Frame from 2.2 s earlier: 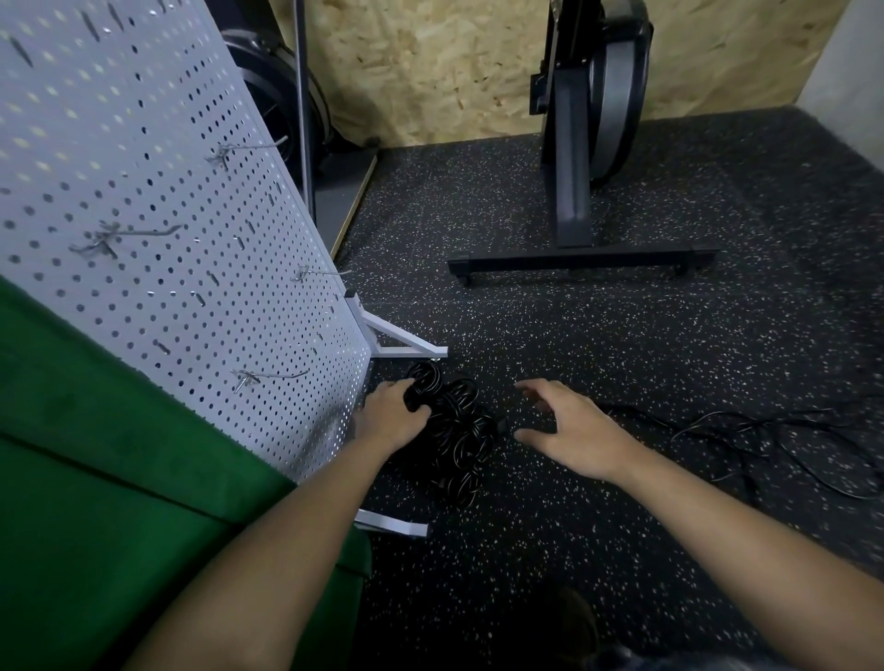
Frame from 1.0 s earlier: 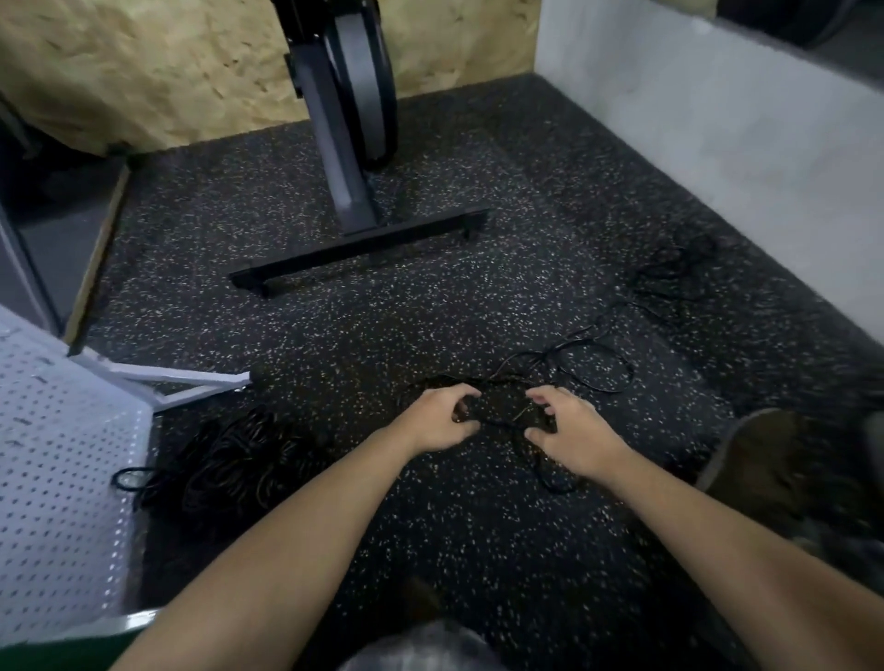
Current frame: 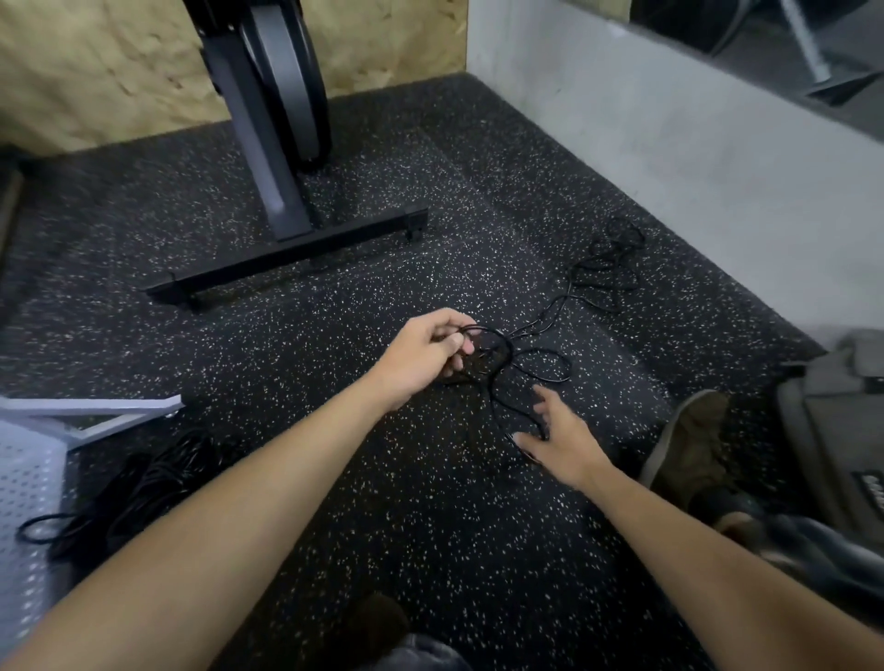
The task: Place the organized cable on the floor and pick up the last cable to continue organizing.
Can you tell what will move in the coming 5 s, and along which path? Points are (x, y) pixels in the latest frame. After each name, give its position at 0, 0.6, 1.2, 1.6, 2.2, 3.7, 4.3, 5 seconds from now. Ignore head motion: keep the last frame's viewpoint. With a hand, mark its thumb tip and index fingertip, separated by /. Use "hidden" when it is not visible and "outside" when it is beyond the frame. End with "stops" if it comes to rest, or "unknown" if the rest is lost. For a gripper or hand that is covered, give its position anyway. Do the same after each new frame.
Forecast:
long black power cable: (508, 353) (489, 357) (497, 371) (502, 323) (688, 170) (633, 291) (622, 284) (604, 294)
left hand: (453, 340)/(474, 335) (374, 295)/(393, 286) (463, 390)/(481, 376) (461, 294)/(430, 321) unknown
right hand: (515, 435)/(535, 384) (528, 401)/(528, 409) (519, 374)/(492, 386) (595, 300)/(565, 298) outside (820, 202)/(767, 202) (691, 318)/(701, 322) (711, 291)/(671, 301)

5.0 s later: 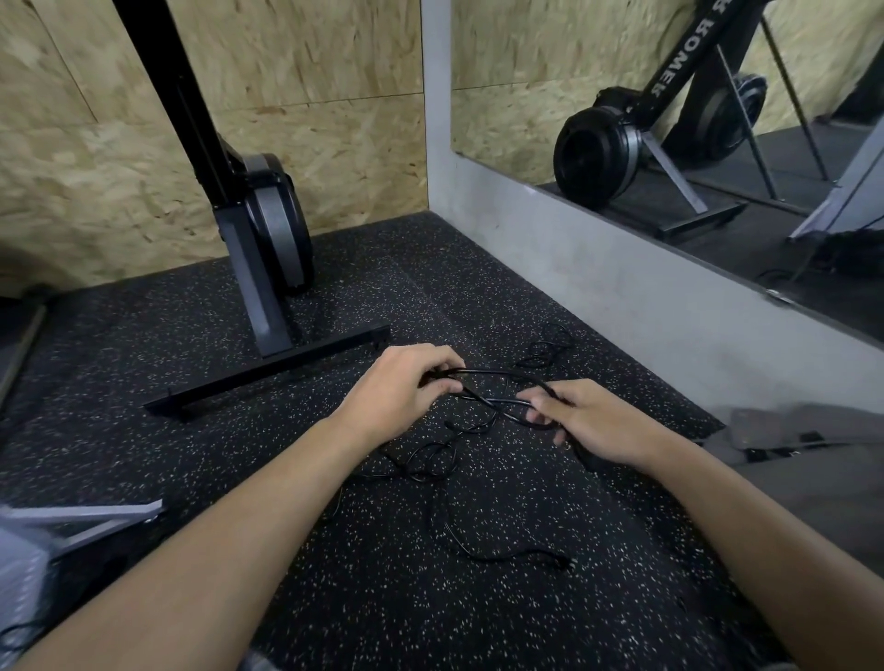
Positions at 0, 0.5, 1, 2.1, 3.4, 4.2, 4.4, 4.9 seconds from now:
long black power cable: (497, 396) (505, 422) (517, 392) (472, 358) (501, 406) (494, 379) (496, 371) (477, 366)
left hand: (460, 388)/(465, 376) (473, 397)/(481, 381) (452, 398)/(451, 392) (414, 323)/(423, 309) (479, 412)/(470, 408) (434, 409)/(443, 384) (441, 405)/(445, 407) (420, 357)/(425, 351)
right hand: (531, 395)/(517, 402) (508, 449)/(502, 431) (530, 406)/(527, 430) (472, 378)/(475, 394) (490, 370)/(502, 398) (513, 389)/(514, 415) (508, 385)/(509, 408) (489, 390)/(478, 388)

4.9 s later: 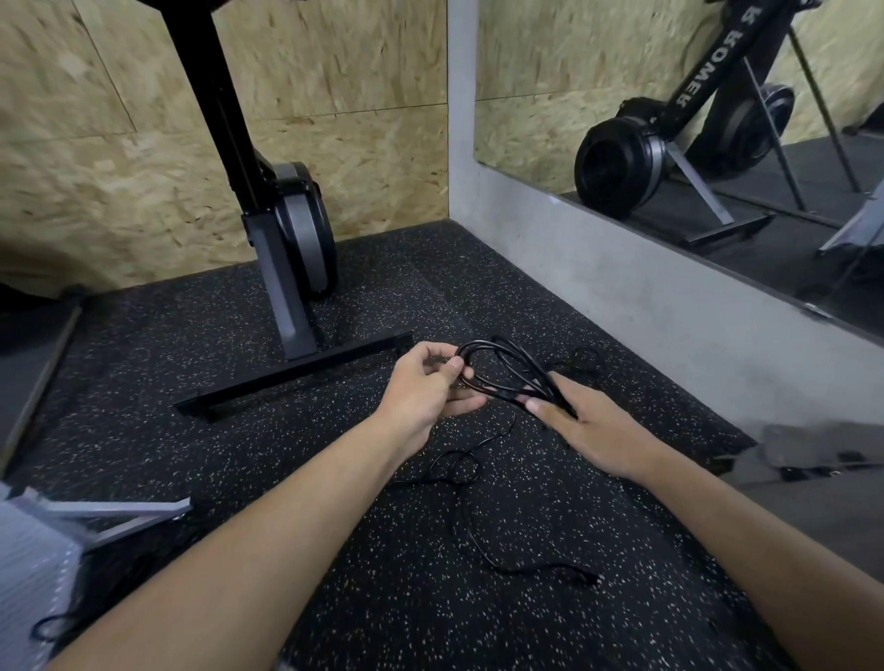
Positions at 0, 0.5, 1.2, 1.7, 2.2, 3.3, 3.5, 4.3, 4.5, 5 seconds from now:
long black power cable: (514, 375) (519, 375) (540, 329) (546, 395) (509, 408) (522, 373) (524, 372) (536, 334) (545, 326) (539, 388)
left hand: (457, 365)/(461, 359) (460, 360)/(458, 367) (508, 464)/(510, 453) (501, 412)/(500, 412) (495, 390)/(470, 386) (489, 384)/(487, 381) (491, 381)/(482, 385) (526, 472)/(537, 448) (504, 475)/(511, 467) (511, 409)/(496, 399)
right hand: (528, 399)/(515, 397) (531, 404)/(535, 417) (534, 352)/(530, 376) (543, 383)/(555, 397) (512, 434)/(528, 450) (522, 387)/(507, 392) (523, 388)/(519, 411) (524, 351)/(514, 371) (532, 343)/(522, 362) (541, 384)/(543, 366)

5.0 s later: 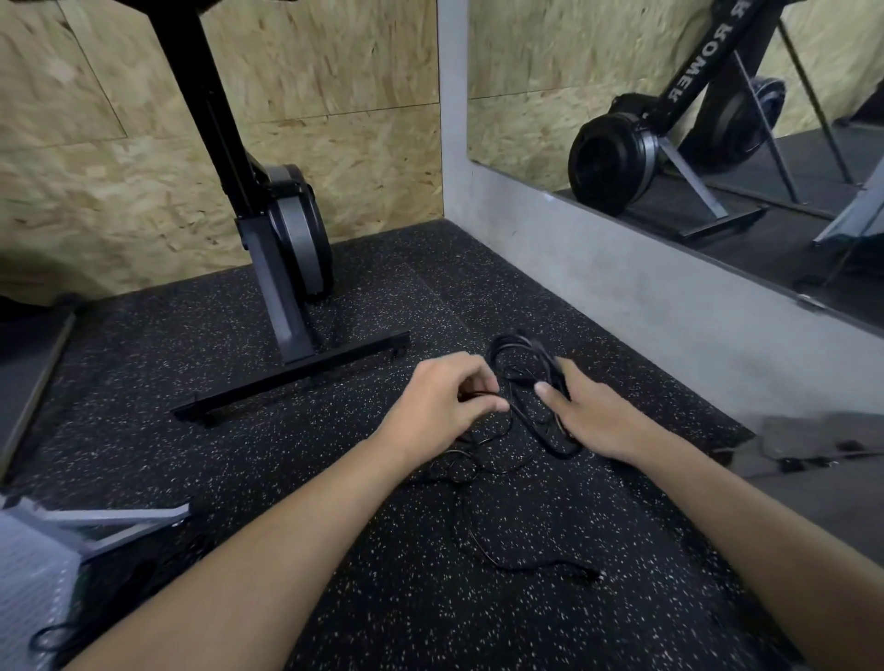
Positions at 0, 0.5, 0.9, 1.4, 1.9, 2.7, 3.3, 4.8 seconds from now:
long black power cable: (536, 385) (504, 414) (525, 389) (528, 372) (523, 364) (561, 363) (510, 394) (529, 342)
left hand: (507, 407)/(492, 397) (499, 398)/(470, 390) (441, 399)/(461, 394) (460, 370)/(475, 375) (466, 360)/(482, 364) (485, 428)/(481, 432) (483, 373)/(474, 371) (489, 437)/(518, 426)
right hand: (538, 381)/(539, 363) (503, 436)/(518, 446) (532, 407)/(544, 425) (529, 394)/(524, 406) (519, 390)/(511, 390) (555, 384)/(552, 377) (499, 428)/(525, 436) (514, 357)/(515, 389)

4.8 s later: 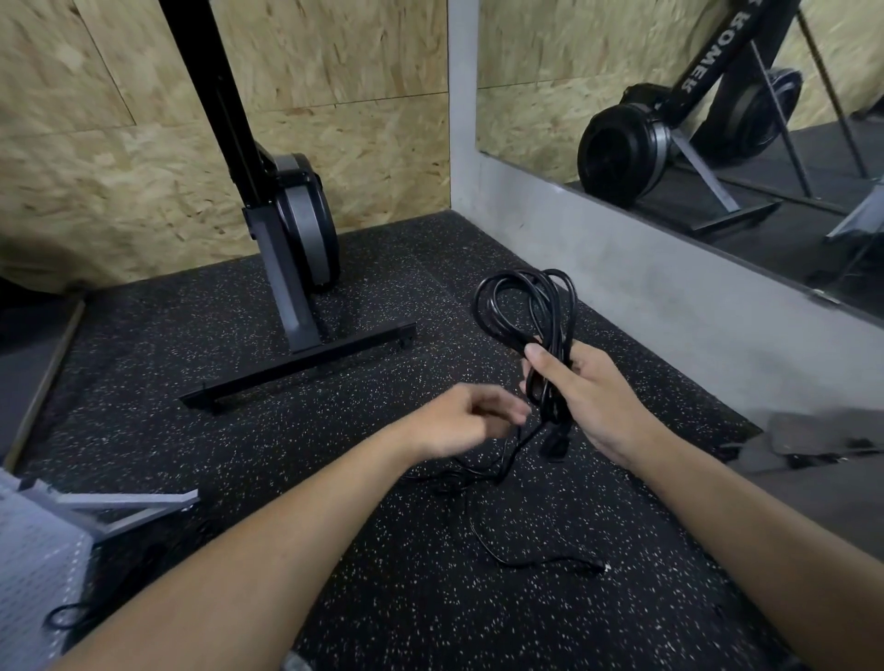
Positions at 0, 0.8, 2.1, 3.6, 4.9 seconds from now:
long black power cable: (541, 332) (578, 319) (541, 355) (546, 349) (512, 406)
left hand: (499, 427)/(528, 416) (510, 424)/(506, 434) (493, 354)/(484, 318) (496, 363)/(506, 359) (499, 382)/(484, 368)
right hand: (526, 346)/(526, 379) (564, 330)/(569, 359) (542, 372)/(557, 397) (530, 363)/(521, 379) (511, 423)/(516, 424)

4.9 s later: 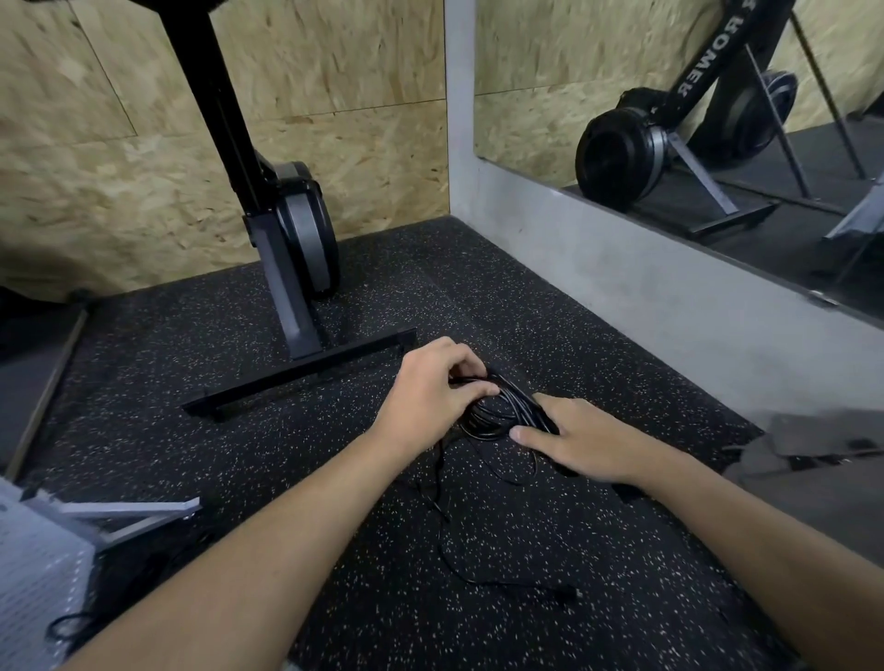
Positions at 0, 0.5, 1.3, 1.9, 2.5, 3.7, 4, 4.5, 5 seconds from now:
long black power cable: (511, 411) (529, 369) (526, 362) (576, 327) (527, 400) (547, 359) (534, 371) (534, 365) (544, 351)
left hand: (498, 387)/(483, 374) (459, 397)/(474, 403) (494, 371)/(492, 378) (523, 466)/(527, 463) (516, 378)/(498, 372) (485, 376)/(488, 380) (494, 384)/(489, 380) (490, 385)/(490, 385) (499, 421)/(509, 407)
right hand: (511, 428)/(515, 429) (528, 391)/(513, 387) (520, 371)/(499, 376) (569, 324)/(545, 331) (510, 392)/(509, 411) (546, 371)/(533, 377) (528, 385)/(516, 373) (528, 374)/(515, 373) (538, 359)/(525, 373)

